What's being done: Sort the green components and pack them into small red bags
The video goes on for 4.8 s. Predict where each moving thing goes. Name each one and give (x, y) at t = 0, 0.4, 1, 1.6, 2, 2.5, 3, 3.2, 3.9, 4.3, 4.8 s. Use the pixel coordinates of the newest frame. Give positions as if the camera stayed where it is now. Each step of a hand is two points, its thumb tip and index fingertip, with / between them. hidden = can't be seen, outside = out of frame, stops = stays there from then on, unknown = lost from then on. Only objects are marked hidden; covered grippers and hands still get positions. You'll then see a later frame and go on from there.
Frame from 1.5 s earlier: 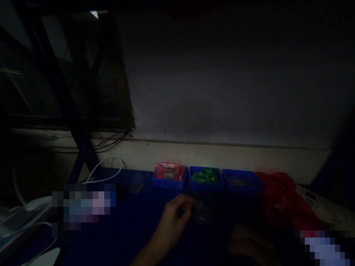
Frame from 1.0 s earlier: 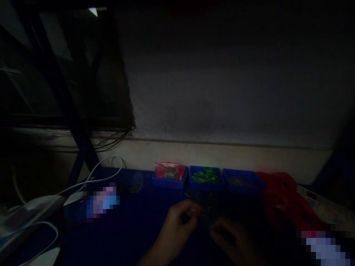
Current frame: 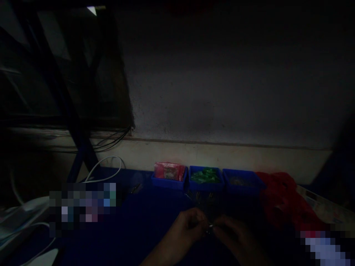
small clear plastic bag: (210, 227) (209, 229) (211, 227) (210, 225) (211, 219) (211, 226) (209, 218) (210, 219) (213, 208) (205, 212) (205, 212)
left hand: (209, 224)/(207, 228) (208, 237)/(206, 234) (212, 233)/(210, 235) (209, 231)/(208, 231) (211, 225)/(209, 231) (209, 224)/(210, 230) (203, 215)/(209, 217) (206, 216)/(211, 219) (200, 214)/(204, 212) (187, 216)/(194, 206) (187, 216)/(195, 209)
right hand: (214, 226)/(211, 228) (213, 230)/(211, 233) (216, 227)/(215, 234) (214, 225)/(216, 235) (214, 225)/(215, 233) (214, 223)/(216, 236) (219, 217)/(211, 217) (220, 217)/(212, 218) (226, 207)/(222, 207) (221, 213)/(216, 205) (220, 226)/(211, 214)

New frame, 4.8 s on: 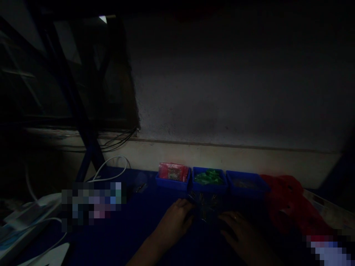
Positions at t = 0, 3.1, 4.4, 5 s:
small clear plastic bag: (208, 214) (208, 214) (208, 214) (215, 216)
left hand: (191, 218)/(199, 211) (144, 218)/(153, 211) (195, 205)/(196, 210) (216, 226)/(216, 230)
right hand: (224, 228)/(215, 216) (227, 223)/(216, 219) (220, 235)/(211, 229) (218, 228)/(215, 238)

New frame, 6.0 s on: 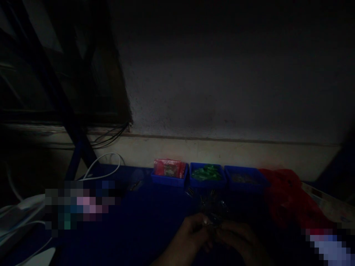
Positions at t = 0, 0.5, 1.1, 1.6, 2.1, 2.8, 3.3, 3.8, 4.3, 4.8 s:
small clear plastic bag: (215, 216) (214, 215) (214, 214) (215, 215) (216, 215) (212, 211) stops
left hand: (215, 230)/(218, 237) (213, 232)/(214, 233) (213, 220)/(214, 236) (214, 220)/(211, 239) (215, 221)/(213, 240) (208, 213)/(210, 220) (207, 215)/(204, 200) (214, 221)/(221, 223) (210, 223)/(211, 224) (210, 216)/(207, 220)
right hand: (225, 255)/(216, 232) (218, 229)/(220, 235) (217, 222)/(220, 236) (217, 222)/(216, 231) (217, 225)/(218, 237) (218, 220)/(213, 220) (218, 218)/(214, 219) (215, 222)/(209, 216) (217, 218)/(213, 223) (219, 216)/(215, 220)

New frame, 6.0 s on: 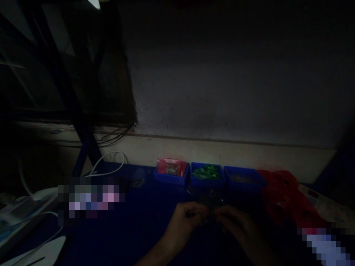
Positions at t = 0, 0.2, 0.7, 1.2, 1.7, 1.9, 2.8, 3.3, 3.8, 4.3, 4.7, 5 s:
small clear plastic bag: (211, 210) (212, 210) (222, 209) (224, 212) (211, 218) (212, 215) (210, 218) (211, 219) (212, 219) (213, 215) (212, 212) (211, 212)
left hand: (207, 216)/(211, 216) (207, 215)/(210, 216) (206, 216)/(208, 211) (205, 229)/(214, 233) (211, 222)/(215, 218) (209, 220)/(209, 224) (210, 222)/(208, 223) (211, 222)/(206, 220) (211, 224)/(211, 228) (209, 213)/(209, 226) (207, 209)/(212, 219) (206, 211)/(209, 213)
right hand: (218, 214)/(214, 216) (220, 216)/(213, 216) (241, 189)/(233, 182) (224, 217)/(217, 205) (217, 222)/(212, 205) (217, 221)/(212, 207) (215, 219)/(214, 228) (214, 218)/(213, 228) (214, 223)/(212, 231) (215, 219)/(215, 224) (218, 211)/(215, 213) (220, 210)/(213, 211)

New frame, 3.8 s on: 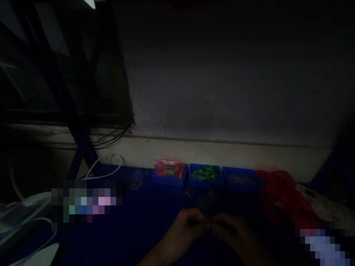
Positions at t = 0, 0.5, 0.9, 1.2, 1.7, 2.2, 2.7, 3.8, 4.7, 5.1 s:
left hand: (209, 226)/(210, 230) (208, 215)/(208, 228) (205, 210)/(210, 220) (205, 213)/(208, 215) (203, 221)/(210, 216) (206, 221)/(204, 209) (208, 221)/(208, 223) (211, 217)/(208, 219) (205, 214)/(208, 213) (203, 218)/(207, 213)
right hand: (212, 225)/(211, 233) (214, 221)/(213, 226) (217, 213)/(214, 215) (219, 212)/(212, 213) (217, 215)/(210, 215) (217, 218)/(213, 219) (214, 220)/(210, 220) (214, 216)/(211, 226) (219, 217)/(213, 217) (220, 215)/(212, 216)

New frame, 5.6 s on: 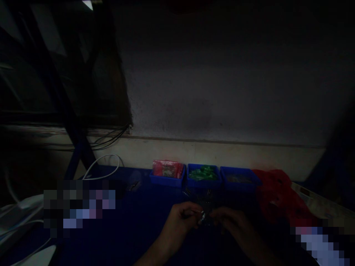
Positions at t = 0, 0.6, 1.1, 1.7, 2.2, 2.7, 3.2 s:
small clear plastic bag: (206, 216) (206, 216) (214, 197) (206, 200) stops
left hand: (200, 219)/(203, 213) (200, 219)/(204, 213) (200, 221)/(204, 215) (197, 230)/(209, 224) (194, 228)/(205, 221) (195, 224)/(204, 216) (193, 220)/(202, 201)
right hand: (219, 217)/(210, 218) (219, 217)/(210, 217) (235, 202)/(224, 197) (215, 228)/(206, 215) (231, 224)/(225, 216) (226, 205)/(222, 201) (259, 194)/(259, 204)

